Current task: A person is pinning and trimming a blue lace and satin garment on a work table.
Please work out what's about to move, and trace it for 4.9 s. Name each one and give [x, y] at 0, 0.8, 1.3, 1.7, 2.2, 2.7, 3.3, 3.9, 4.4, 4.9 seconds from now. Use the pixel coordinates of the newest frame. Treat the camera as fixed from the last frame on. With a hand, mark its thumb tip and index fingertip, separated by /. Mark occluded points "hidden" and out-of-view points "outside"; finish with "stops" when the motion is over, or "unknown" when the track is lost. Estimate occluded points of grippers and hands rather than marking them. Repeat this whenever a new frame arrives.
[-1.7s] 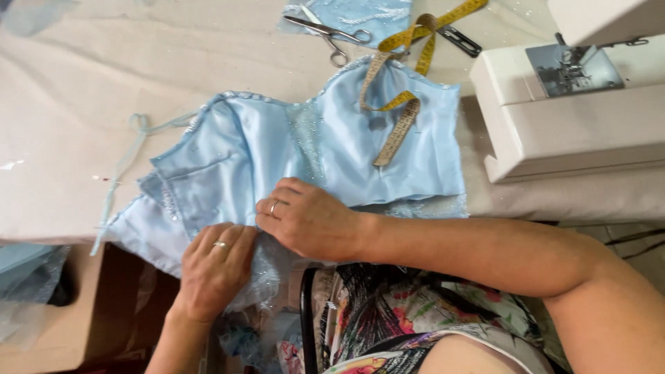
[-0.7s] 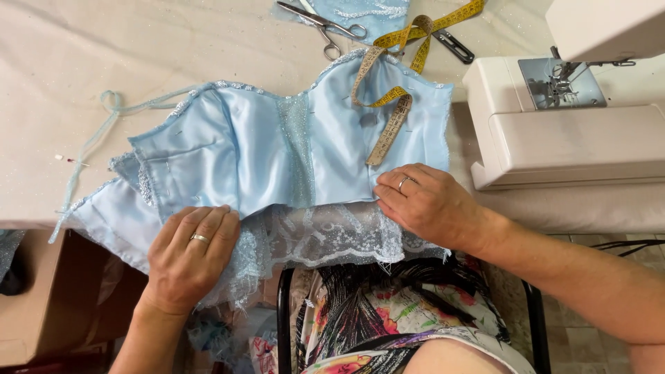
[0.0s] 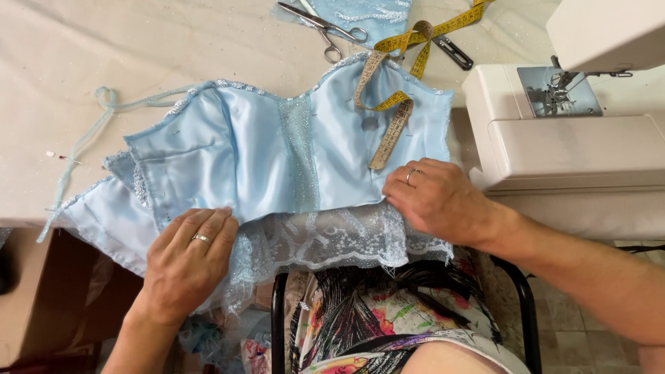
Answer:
light blue satin and lace bodice: [300, 177] [284, 199] [291, 180] [294, 187] [297, 187] [304, 191] [304, 195] [304, 196] [309, 187] [292, 190]
left hand: [232, 219]/[234, 218] [223, 229]/[228, 226] [219, 225]/[235, 221] [228, 219]/[242, 213] [230, 221]/[240, 211] [247, 205]/[251, 202] [259, 218]/[262, 214] [259, 216]/[261, 216] [260, 218]/[261, 214] [260, 212]/[259, 210]
right hand: [389, 196]/[390, 193] [257, 122]/[247, 104] [209, 110]/[206, 107] [214, 112]/[218, 114] [216, 113]/[219, 113] [221, 121]/[221, 118] [221, 125]/[214, 116] [221, 126]/[212, 117] [214, 98]/[216, 82] [327, 68]/[347, 39]

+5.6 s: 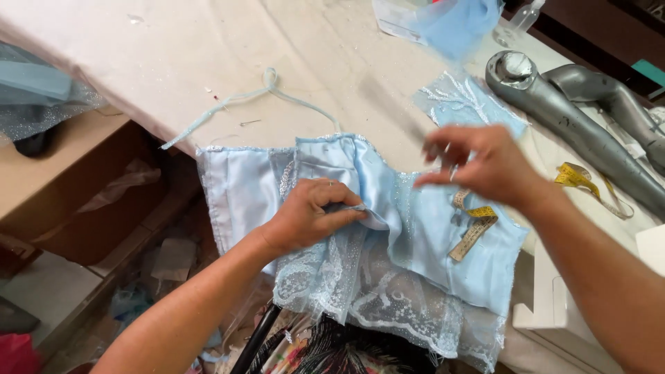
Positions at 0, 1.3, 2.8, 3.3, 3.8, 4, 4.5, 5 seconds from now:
light blue satin and lace bodice: [390, 234] [389, 242] [400, 227] [401, 226] [395, 217] [394, 219] [397, 224] [378, 214]
metal scissors: [416, 132] [382, 207] [422, 115] stops
left hand: [362, 216]/[359, 210] [364, 215]/[365, 211] [356, 233]/[352, 230] [358, 226]/[357, 225] [348, 223]/[348, 223] [344, 225]/[348, 222] [300, 178]/[265, 175] [270, 133]/[255, 124]
right hand: [422, 178]/[426, 153] [394, 249]/[396, 205] [358, 255]/[365, 238] [352, 240]/[357, 237] [345, 224]/[355, 223] [343, 224]/[353, 219] [364, 292]/[367, 225] [346, 299]/[341, 217]

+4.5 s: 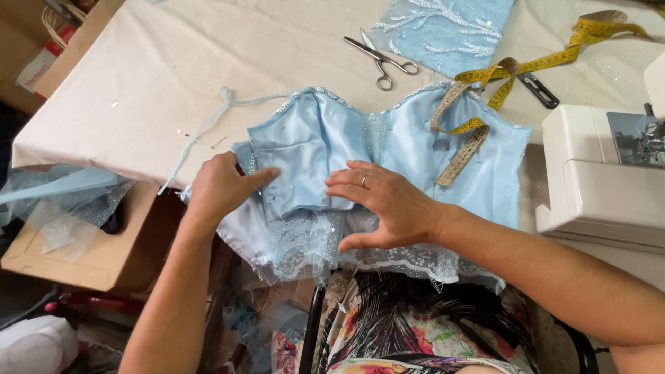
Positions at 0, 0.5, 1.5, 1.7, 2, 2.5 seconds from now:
light blue satin and lace bodice: [369, 179] [363, 174] [362, 173] [361, 173] stops
yellow measuring tape: [486, 75] [486, 75] [573, 44] [559, 51] stops
left hand: [271, 174]/[244, 183] [242, 144]/[229, 143] [311, 216]/[307, 191] [309, 222]/[305, 194] [299, 219]/[306, 192] [256, 125]/[210, 109]
right hand: [339, 254]/[325, 193] [339, 264]/[315, 193] [493, 55]/[480, 1] [439, 91]/[450, 69] [456, 60]/[456, 52] [451, 95]/[469, 59]

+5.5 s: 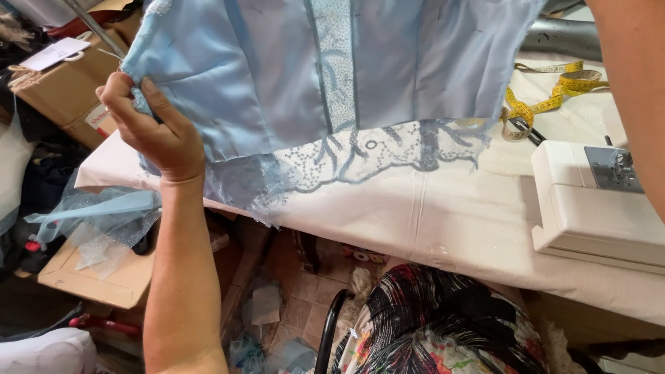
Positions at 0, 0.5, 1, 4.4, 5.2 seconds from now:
light blue satin and lace bodice: [338, 78] [331, 75] [290, 96] [316, 150] [316, 150]
left hand: [138, 86]/[138, 84] [122, 81]/[124, 83] [120, 33]/[114, 31] [376, 227]/[341, 192] [358, 223]/[340, 191]

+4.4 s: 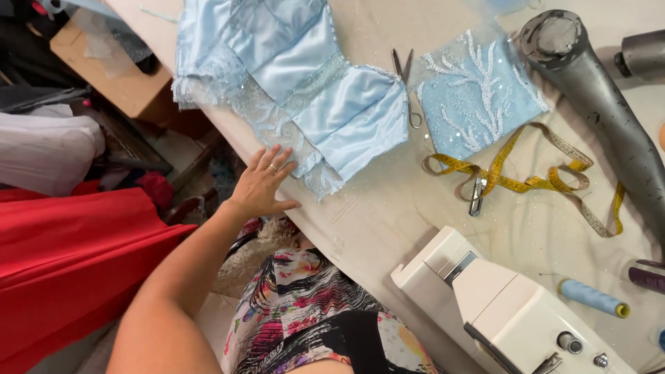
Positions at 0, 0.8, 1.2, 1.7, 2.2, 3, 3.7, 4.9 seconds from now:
metal scissors: [404, 83] [404, 83] [404, 83] [404, 83] [404, 83] [405, 88] [409, 96] [343, 223]
left hand: [299, 209]/[295, 164] [286, 203]/[292, 167] [278, 203]/[286, 163] [279, 201]/[286, 164] [291, 183]/[283, 178] [223, 216]/[225, 215] [285, 173]/[287, 177] [274, 177]/[282, 174]

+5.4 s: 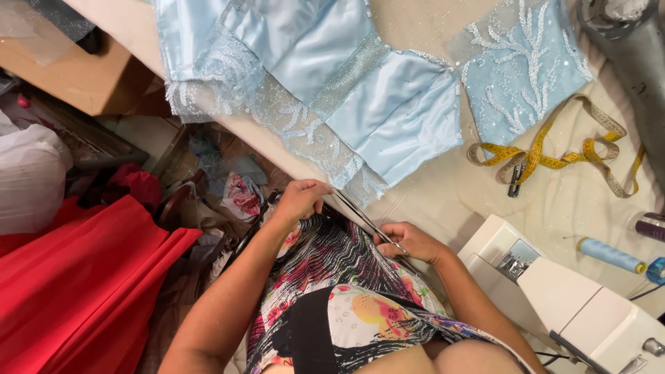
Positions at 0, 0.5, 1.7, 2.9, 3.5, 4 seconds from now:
metal scissors: [369, 222] [356, 207] [354, 208] [362, 215] [482, 144] [468, 158]
left hand: [328, 189]/[332, 191] [327, 191]/[331, 191] [327, 192]/[331, 191] [287, 199]/[291, 200] [180, 226]/[170, 217] [263, 167]/[251, 180]
right hand: [373, 250]/[373, 243] [358, 236]/[360, 229] [358, 239]/[362, 230] [368, 251]/[374, 241] [459, 181]/[470, 173] [453, 197]/[463, 188]

